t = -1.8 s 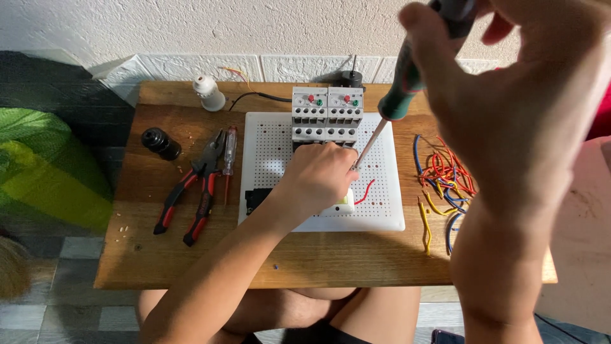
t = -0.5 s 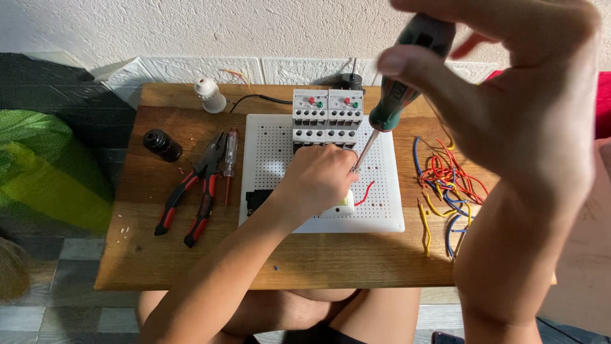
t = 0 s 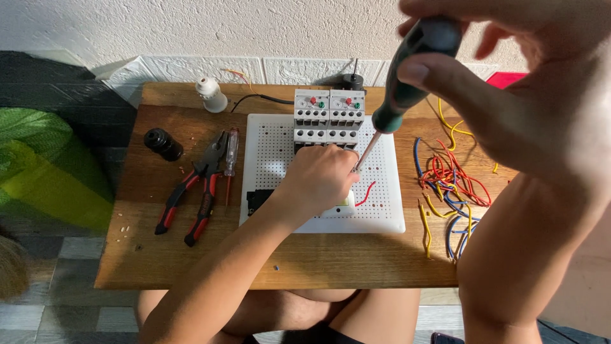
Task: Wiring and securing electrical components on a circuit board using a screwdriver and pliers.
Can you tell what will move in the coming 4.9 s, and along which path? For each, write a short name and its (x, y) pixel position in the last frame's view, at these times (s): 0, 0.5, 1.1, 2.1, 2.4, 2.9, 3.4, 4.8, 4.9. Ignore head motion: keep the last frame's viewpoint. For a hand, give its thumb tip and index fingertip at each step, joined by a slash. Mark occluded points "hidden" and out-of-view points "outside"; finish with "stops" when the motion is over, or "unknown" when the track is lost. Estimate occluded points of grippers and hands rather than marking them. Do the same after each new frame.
green-handled screwdriver: (390, 115) (389, 112) (401, 103) (398, 108) (394, 110) (393, 113) (396, 108) (395, 117) (395, 115)
right hand: (402, 50)/(415, 14) (404, 37)/(398, 14) (426, 27)/(444, 32) (403, 32)/(428, 15) (367, 35)/(415, 17) (428, 39)/(418, 2) (367, 27)/(432, 41) (449, 62)/(428, 2) (445, 58)/(430, 4)

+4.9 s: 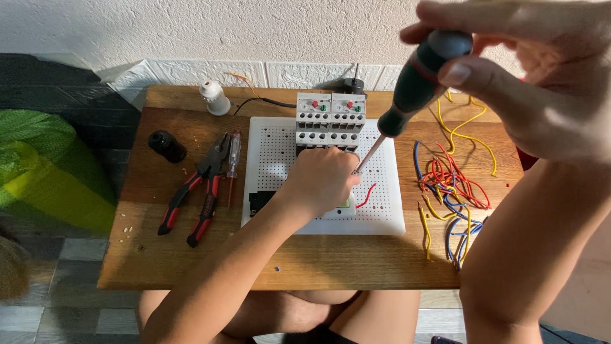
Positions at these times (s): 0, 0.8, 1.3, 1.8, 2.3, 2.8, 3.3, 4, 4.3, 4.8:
right hand: (443, 63)/(429, 12) (410, 54)/(398, 9) (403, 46)/(418, 15) (354, 37)/(400, 34) (409, 66)/(408, 18) (355, 46)/(414, 25) (426, 47)/(425, 7) (356, 53)/(400, 17) (416, 76)/(411, 14) (380, 55)/(424, 26)

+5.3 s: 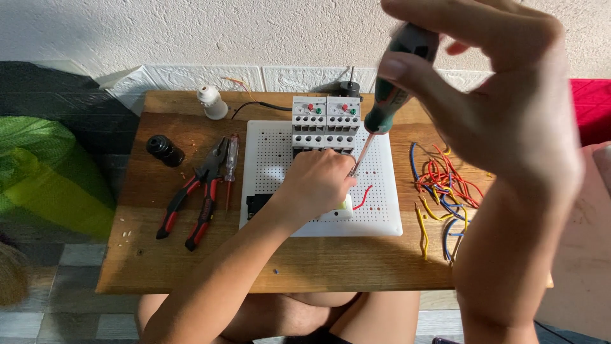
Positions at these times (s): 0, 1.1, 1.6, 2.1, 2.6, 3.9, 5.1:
green-handled screwdriver: (381, 117) (389, 116) (388, 117) (391, 117) (390, 118) (395, 122) (387, 121)
right hand: (378, 61)/(389, 13) (365, 58)/(418, 27) (348, 56)/(422, 50) (403, 66)/(420, 22) (380, 60)/(422, 37) (366, 68)/(415, 19) (385, 80)/(397, 9)

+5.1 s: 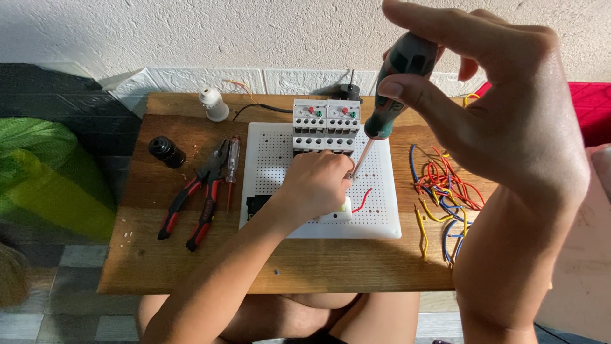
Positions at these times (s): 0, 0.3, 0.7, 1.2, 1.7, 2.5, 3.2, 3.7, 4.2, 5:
green-handled screwdriver: (381, 121) (389, 119) (454, 127) (406, 149) (397, 157) (409, 153) stops
clear and red tester screwdriver: (232, 167) (232, 167) (232, 167) (232, 167) (232, 167) (232, 167) (250, 161) (205, 132) (397, 116) (374, 143)
left hand: (340, 181)/(330, 187) (340, 181)/(330, 188) (338, 179)/(329, 189) (336, 179)/(328, 188) (341, 184)/(340, 176) (335, 180)/(339, 182) (334, 169)/(338, 176) (346, 162)/(349, 175) (348, 182)/(347, 181) (373, 158)/(375, 142)
right hand: (380, 81)/(390, 12) (398, 65)/(406, 13) (460, 41)/(460, 32) (390, 91)/(398, 98) (388, 109)/(392, 108) (230, 154)/(218, 134) (237, 145)/(237, 131) (204, 107)/(201, 96) (420, 87)/(439, 61) (379, 129)/(386, 117)

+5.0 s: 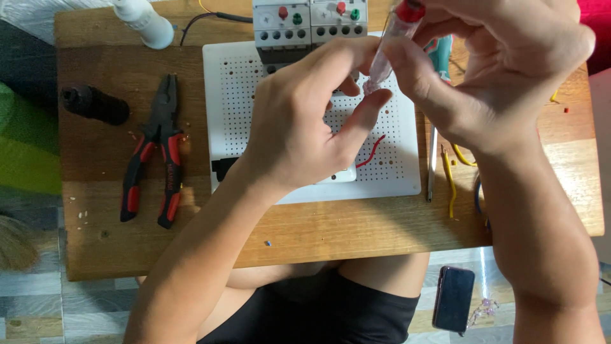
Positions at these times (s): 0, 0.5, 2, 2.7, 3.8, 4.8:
clear and red tester screwdriver: (384, 62) (393, 67) (389, 113) (416, 116) (406, 105) (406, 109)
white perforated board with mounted components: (311, 119) (312, 123) (315, 139) (320, 140) stops
short red wire: (372, 153) (372, 153) (372, 187) (368, 163) (363, 176) (362, 165)
left hand: (381, 90)/(384, 61) (357, 103)/(338, 108) (373, 193)/(352, 194) (358, 165)/(350, 178) (346, 176)/(362, 166) (351, 174)/(356, 160)
right hand: (392, 36)/(406, 11) (414, 35)/(420, 0) (399, 81)/(365, 69) (401, 92)/(399, 70) (418, 62)/(387, 48) (411, 76)/(393, 55)

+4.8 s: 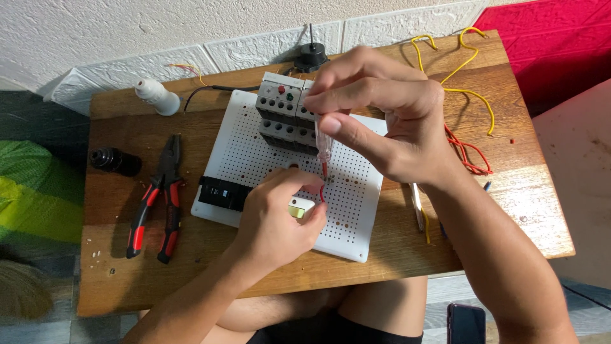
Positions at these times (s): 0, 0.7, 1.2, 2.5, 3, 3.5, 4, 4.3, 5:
left hand: (319, 202)/(319, 189) (318, 200)/(323, 208) (320, 207)/(328, 195) (319, 203)/(327, 200) (318, 204)/(326, 200) (319, 203)/(326, 196) (318, 203)/(324, 189) stops
right hand: (321, 122)/(310, 108) (322, 124)/(321, 110) (323, 127)/(326, 116) (324, 132)/(324, 120) (326, 132)/(320, 120) (326, 130)/(320, 118) (324, 130)/(325, 114) (330, 126)/(325, 117) (316, 137)/(322, 112)

